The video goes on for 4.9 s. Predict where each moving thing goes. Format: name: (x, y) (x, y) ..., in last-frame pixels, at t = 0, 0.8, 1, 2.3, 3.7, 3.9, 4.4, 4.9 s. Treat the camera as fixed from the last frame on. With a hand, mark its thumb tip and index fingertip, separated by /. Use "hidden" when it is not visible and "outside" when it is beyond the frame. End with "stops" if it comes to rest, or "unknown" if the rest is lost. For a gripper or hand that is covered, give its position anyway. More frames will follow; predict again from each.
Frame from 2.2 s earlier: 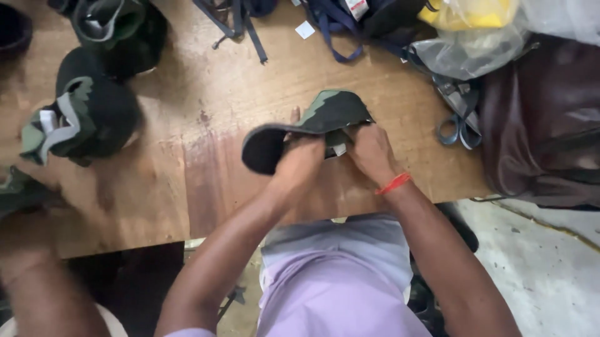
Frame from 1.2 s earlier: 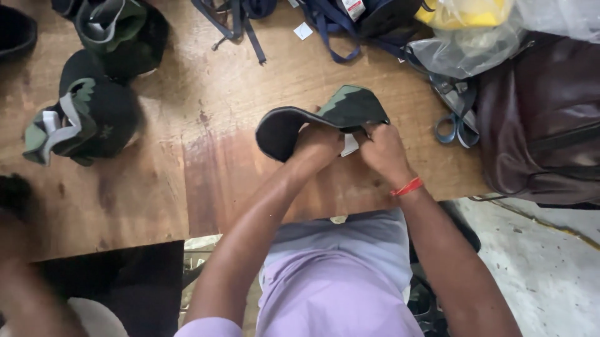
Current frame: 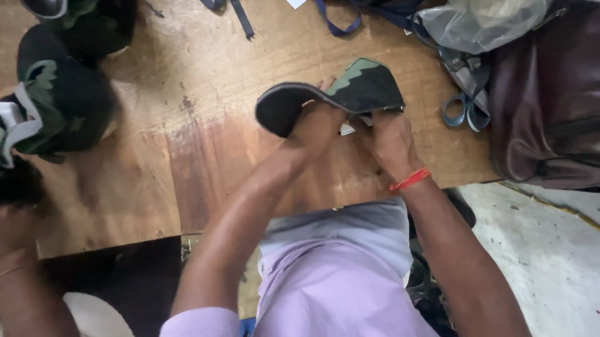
black and green shoe upper: (333, 96) (325, 100) (328, 100) (340, 94) (325, 95) (327, 92) (341, 109) (335, 103)
left hand: (340, 116)/(350, 99) (338, 119)/(340, 108) (335, 120)/(341, 109) (355, 105)/(345, 106) (331, 108)/(343, 91) (332, 103)/(338, 88) (326, 121)/(336, 95) (332, 117)/(339, 84)
right hand: (356, 123)/(360, 101) (365, 132)/(357, 120) (363, 131)/(360, 123) (360, 109)/(360, 97) (360, 118)/(357, 110) (359, 117)/(358, 111) (363, 143)/(361, 134) (326, 168)/(338, 119)

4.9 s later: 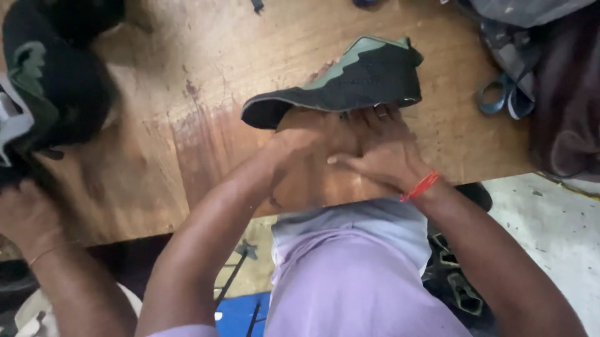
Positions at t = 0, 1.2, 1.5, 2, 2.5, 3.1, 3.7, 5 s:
black and green shoe upper: (345, 86) (337, 80) (336, 79) (363, 73) (368, 101) (390, 84) (395, 102) (400, 92)
left hand: (341, 101)/(349, 64) (368, 144)/(370, 109) (374, 134)/(381, 94) (334, 115)/(329, 91) (325, 121)/(326, 114) (337, 110)/(339, 99) (352, 109)/(351, 105) (344, 123)/(344, 114)
right hand: (334, 160)/(348, 105) (330, 120)/(321, 101) (391, 71)/(384, 42) (370, 109)/(344, 80) (366, 97)/(354, 78) (371, 94)/(366, 77) (386, 117)/(373, 91) (379, 102)/(380, 70)

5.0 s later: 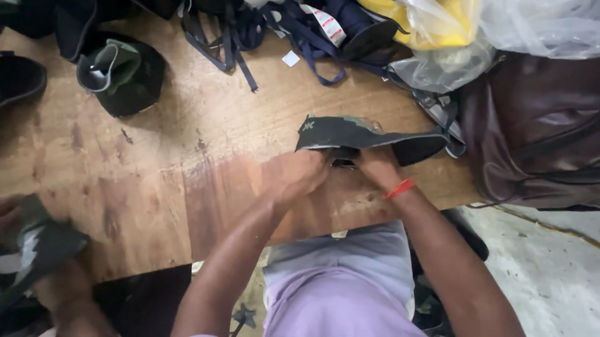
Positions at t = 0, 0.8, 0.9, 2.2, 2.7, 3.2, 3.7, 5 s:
black and green shoe upper: (364, 139) (367, 137) (367, 136) (374, 145) (367, 143) (370, 136) (372, 146) hidden
left hand: (322, 164)/(323, 158) (331, 172)/(330, 172) (329, 173)/(332, 169) (336, 184)/(332, 185) (352, 184)/(351, 160) (349, 206)/(352, 164) (363, 216)/(357, 178) (460, 234)/(464, 221)
right hand: (350, 148)/(347, 123) (360, 141)/(360, 128) (361, 141)/(361, 128) (373, 156)/(370, 146) (368, 170)/(364, 159) (371, 149)/(366, 134) (347, 164)/(344, 152) (345, 188)/(346, 183)

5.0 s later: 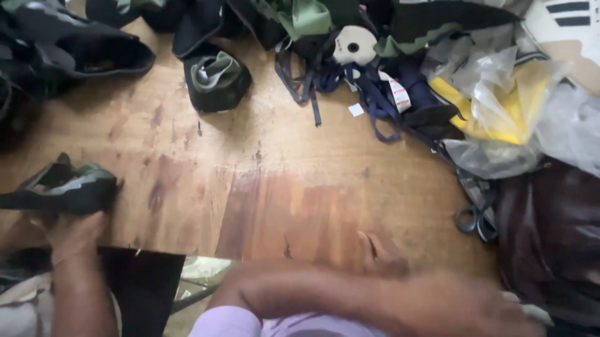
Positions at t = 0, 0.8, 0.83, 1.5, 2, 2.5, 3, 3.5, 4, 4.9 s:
black and green shoe upper: (300, 19) outside outside (376, 257) (414, 283) (389, 284) (402, 282) (384, 189) (360, 180) (386, 190)
black and green shoe upper: (441, 25) (441, 25) (441, 25) (341, 125) (351, 154) (308, 118) stops
left hand: (471, 311)/(476, 299) (289, 29)/(274, 21) (286, 39)/(273, 27) (322, 213)/(331, 213) (351, 219)/(372, 194) (395, 250)/(390, 189) (383, 207)/(412, 193) (372, 268)/(389, 270) (358, 204)/(368, 190) (362, 217)/(368, 201)
right hand: (363, 242)/(364, 238) (369, 247)/(374, 248) (369, 247)/(374, 248) (401, 237)/(411, 204) (446, 278)/(451, 245) (425, 268)/(423, 240) (431, 261)/(430, 229) (401, 219)/(405, 216) (358, 204)/(352, 187) (396, 208)/(396, 199)

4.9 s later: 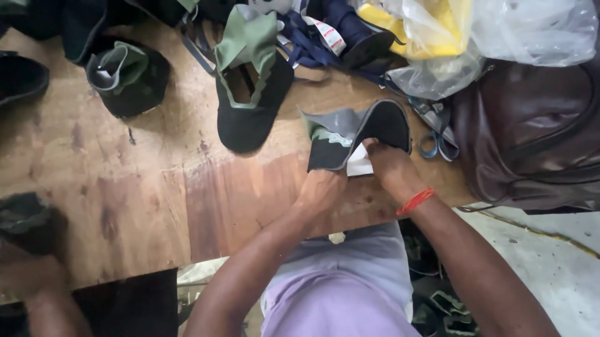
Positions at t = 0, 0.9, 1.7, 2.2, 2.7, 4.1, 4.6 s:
black and green shoe upper: (358, 139) (357, 116) (364, 137) (357, 143) (363, 143) (356, 109) (354, 124)
left hand: (339, 173)/(341, 154) (354, 165)/(346, 139) (351, 164)/(354, 144) (347, 178)/(348, 162) (345, 169)/(348, 165) (352, 129)/(355, 121) (338, 156)/(354, 134)
right hand: (371, 155)/(370, 146) (353, 136)/(352, 134) (361, 163)/(365, 160) (355, 159)/(346, 140) (346, 173)/(348, 163) (374, 152)/(366, 145) (371, 153)/(364, 141)

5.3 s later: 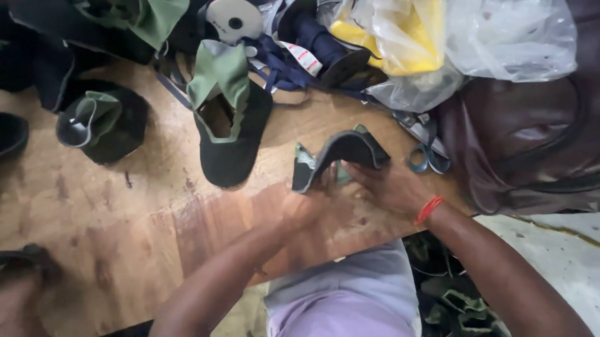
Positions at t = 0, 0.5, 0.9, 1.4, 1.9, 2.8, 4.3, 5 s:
black and green shoe upper: (339, 157) (335, 139) (342, 135) (306, 129) (297, 154) (324, 145) (318, 138) (326, 151)
left hand: (323, 186)/(332, 163) (328, 197)/(321, 202) (327, 193)/(327, 189) (321, 157)/(321, 161) (301, 181)/(308, 165) (336, 161)/(332, 161) (325, 151)/(332, 145) (321, 168)/(324, 142)
right hand: (362, 193)/(347, 163) (356, 162)/(344, 151) (365, 159)/(355, 150) (322, 177)/(319, 157) (327, 160)/(315, 143) (345, 146)/(339, 134) (347, 165)/(347, 162) (330, 207)/(340, 165)

